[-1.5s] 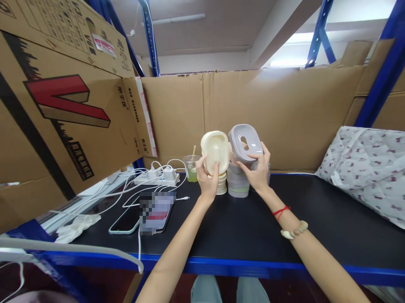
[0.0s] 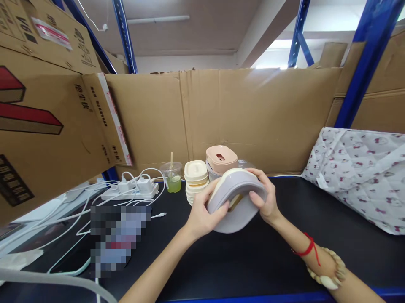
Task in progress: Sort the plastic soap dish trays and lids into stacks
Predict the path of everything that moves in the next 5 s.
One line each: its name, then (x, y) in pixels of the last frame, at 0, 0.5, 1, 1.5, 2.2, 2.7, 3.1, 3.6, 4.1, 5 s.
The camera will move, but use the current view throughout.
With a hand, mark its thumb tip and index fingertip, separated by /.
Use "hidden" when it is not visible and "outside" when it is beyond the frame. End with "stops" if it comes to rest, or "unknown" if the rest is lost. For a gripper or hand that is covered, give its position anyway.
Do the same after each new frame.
lavender soap dish tray: (236, 200) (248, 215) (247, 223) (247, 231) (258, 233) (256, 226) (259, 232) stops
cream soap dish base: (229, 187) (239, 205) (244, 219) (245, 227) (255, 229) (253, 222) (255, 223) (254, 231) stops
clear soap dish lid: (242, 163) (242, 163) (242, 163) (242, 163) (247, 168) (267, 195) (255, 213) (255, 220) (261, 221) (260, 225)
left hand: (230, 200)/(229, 177) (244, 211)/(234, 197) (243, 210)/(240, 209) (238, 226)/(237, 222) (260, 239)/(248, 226) (257, 231)/(254, 233) (247, 212)/(251, 249) (246, 237)/(229, 210) (250, 234)/(239, 204) (245, 235)/(242, 209)
right hand: (248, 190)/(244, 174) (244, 200)/(237, 193) (240, 199)/(237, 200) (250, 182)/(253, 168) (241, 173)/(242, 164) (285, 220)/(272, 193) (272, 239)/(254, 212) (264, 253)/(245, 215) (275, 258)/(247, 205) (277, 268)/(244, 214)

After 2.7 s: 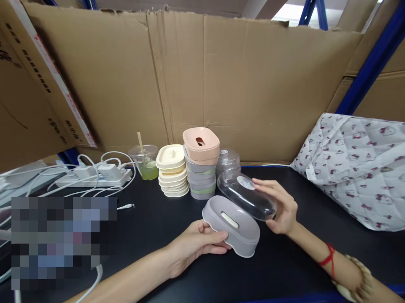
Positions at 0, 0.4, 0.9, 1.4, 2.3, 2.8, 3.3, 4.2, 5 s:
lavender soap dish tray: (232, 226) (234, 231) (234, 237) (237, 236) (236, 235) (236, 236) (292, 181) (296, 180) (296, 180)
cream soap dish base: (230, 221) (231, 223) (231, 229) (232, 229) (233, 229) (231, 230) hidden hidden hidden
clear soap dish lid: (247, 195) (230, 215) (230, 221) (237, 224) (236, 226) (236, 228) (292, 177) (297, 175) (297, 175)
pink soap dish tray: (201, 141) (201, 141) (201, 141) (201, 141) (201, 141) (201, 141) (201, 141) (197, 139) (174, 129)
cream soap dish base: (171, 156) (171, 156) (171, 156) (171, 156) (171, 156) (171, 156) (171, 156) (169, 155) (150, 148)
left hand: (231, 234)/(229, 232) (222, 211)/(224, 251) (220, 237)/(206, 204) (223, 235)/(218, 197) (219, 234)/(221, 203) (217, 231)/(223, 207) (212, 217)/(217, 212) (167, 168)/(166, 166) (161, 163)/(147, 143)
right hand: (266, 223)/(255, 188) (248, 241)/(233, 208) (238, 254)/(223, 211) (249, 263)/(225, 199) (250, 272)/(222, 209) (251, 273)/(219, 211) (291, 191)/(286, 175) (187, 159)/(188, 144) (164, 162)/(162, 143)

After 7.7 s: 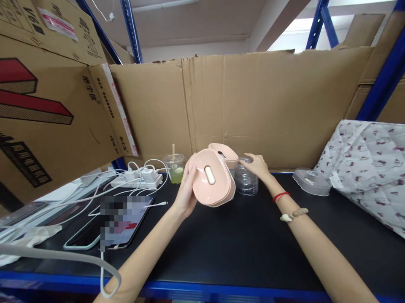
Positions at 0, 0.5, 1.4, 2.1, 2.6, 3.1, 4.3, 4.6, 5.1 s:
pink soap dish tray: (212, 177) (200, 167) (215, 188) (234, 165) (281, 177) (282, 180) (289, 180) stops
cream soap dish base: (209, 174) (201, 165) (213, 179) hidden hidden hidden hidden hidden hidden
clear soap dish lid: (246, 164) (227, 126) (213, 187) (235, 164) (280, 174) (280, 176) (288, 175) stops
pink soap dish tray: (225, 153) (225, 153) (225, 153) (225, 153) (225, 153) (225, 153) (221, 156) (222, 156) (223, 131)
cream soap dish base: (196, 163) (196, 163) (196, 163) (196, 163) (196, 163) (196, 163) (197, 160) (197, 158) (201, 151)
left hand: (198, 164)/(197, 155) (178, 165)/(184, 152) (214, 185)/(201, 160) (206, 177)/(198, 159) (203, 175)/(202, 169) (200, 172)/(197, 171) (201, 174)/(200, 173) (200, 171)/(194, 155) (200, 170)/(189, 158)
right hand: (238, 162)/(243, 155) (233, 139)/(233, 125) (209, 174)/(208, 152) (239, 169)/(231, 135) (277, 167)/(279, 172) (271, 180)/(268, 169) (221, 172)/(219, 160) (220, 171)/(220, 161) (222, 155)/(224, 139)

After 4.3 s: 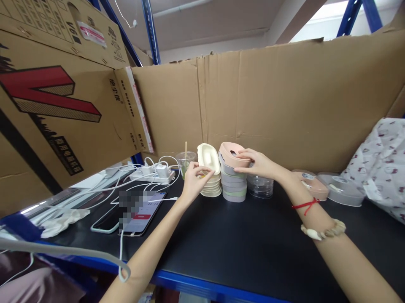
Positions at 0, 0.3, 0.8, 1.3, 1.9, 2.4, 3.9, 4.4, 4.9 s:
pink soap dish tray: (234, 155) (235, 155) (241, 128) (221, 151) (216, 162) (229, 185) (243, 191) (239, 183) (222, 177)
cream soap dish base: (209, 158) (208, 156) (213, 149) (212, 174) (213, 173) (230, 182) (243, 187) (239, 187) (221, 175)
left hand: (212, 172)/(211, 172) (212, 170)/(206, 153) (212, 168)/(201, 156) (208, 165)/(217, 157) (209, 165)/(216, 156) (224, 175)/(225, 163) (244, 193)/(239, 173) (239, 187)/(237, 168) (216, 171)/(216, 168)
right hand: (233, 171)/(231, 159) (232, 171)/(232, 160) (235, 153)/(238, 138) (227, 179)/(222, 160) (220, 180)/(218, 165) (227, 162)/(225, 155) (231, 180)/(227, 165) (231, 182)/(223, 158) (253, 150)/(247, 146)

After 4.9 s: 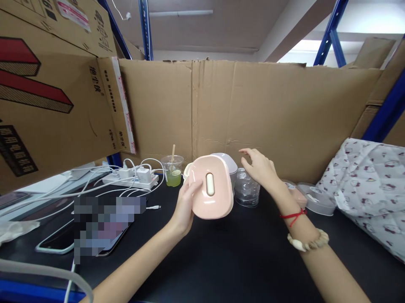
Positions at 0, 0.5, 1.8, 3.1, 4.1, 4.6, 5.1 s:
pink soap dish tray: (212, 187) (210, 182) (202, 175) (326, 188) (329, 192) (325, 190) (325, 190)
cream soap dish base: (210, 183) (210, 178) (207, 172) hidden hidden hidden hidden
clear soap dish lid: (247, 177) (248, 176) (204, 169) (325, 183) (330, 188) (325, 184) (325, 184)
left hand: (206, 179)/(205, 176) (197, 178)/(201, 174) (200, 170)/(197, 160) (211, 182)/(209, 175) (202, 178)/(198, 176) (202, 179)/(198, 176) (197, 177)/(195, 172)
right hand: (243, 159)/(237, 154) (238, 167)/(240, 160) (208, 188)/(201, 172) (318, 180)/(330, 183) (303, 180)/(296, 176) unknown

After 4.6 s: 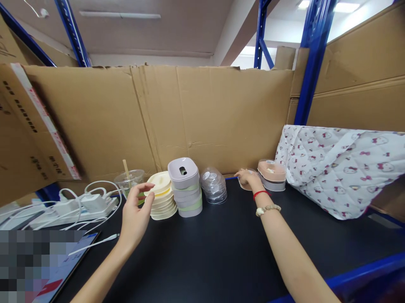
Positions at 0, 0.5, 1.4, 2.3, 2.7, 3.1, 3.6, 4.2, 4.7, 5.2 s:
lavender soap dish tray: (184, 171) (184, 171) (183, 170) (168, 198) (172, 208) (170, 198) (161, 194) (170, 190) (163, 189) (159, 186)
cream soap dish base: (159, 182) (159, 182) (153, 191) (150, 177) (169, 206) (167, 196) (158, 190) (164, 184) (159, 184) hidden
clear soap dish lid: (212, 178) (212, 178) hidden hidden hidden hidden (212, 178) (161, 182) (157, 182) (153, 178)
left hand: (154, 191)/(151, 189) (149, 190)/(149, 185) (142, 197)/(147, 190) (152, 203)/(153, 178) (157, 213)/(165, 184) (159, 192)/(161, 186) (152, 190)/(151, 187) (150, 183)/(158, 173) (145, 183)/(153, 172) (137, 184)/(150, 171)

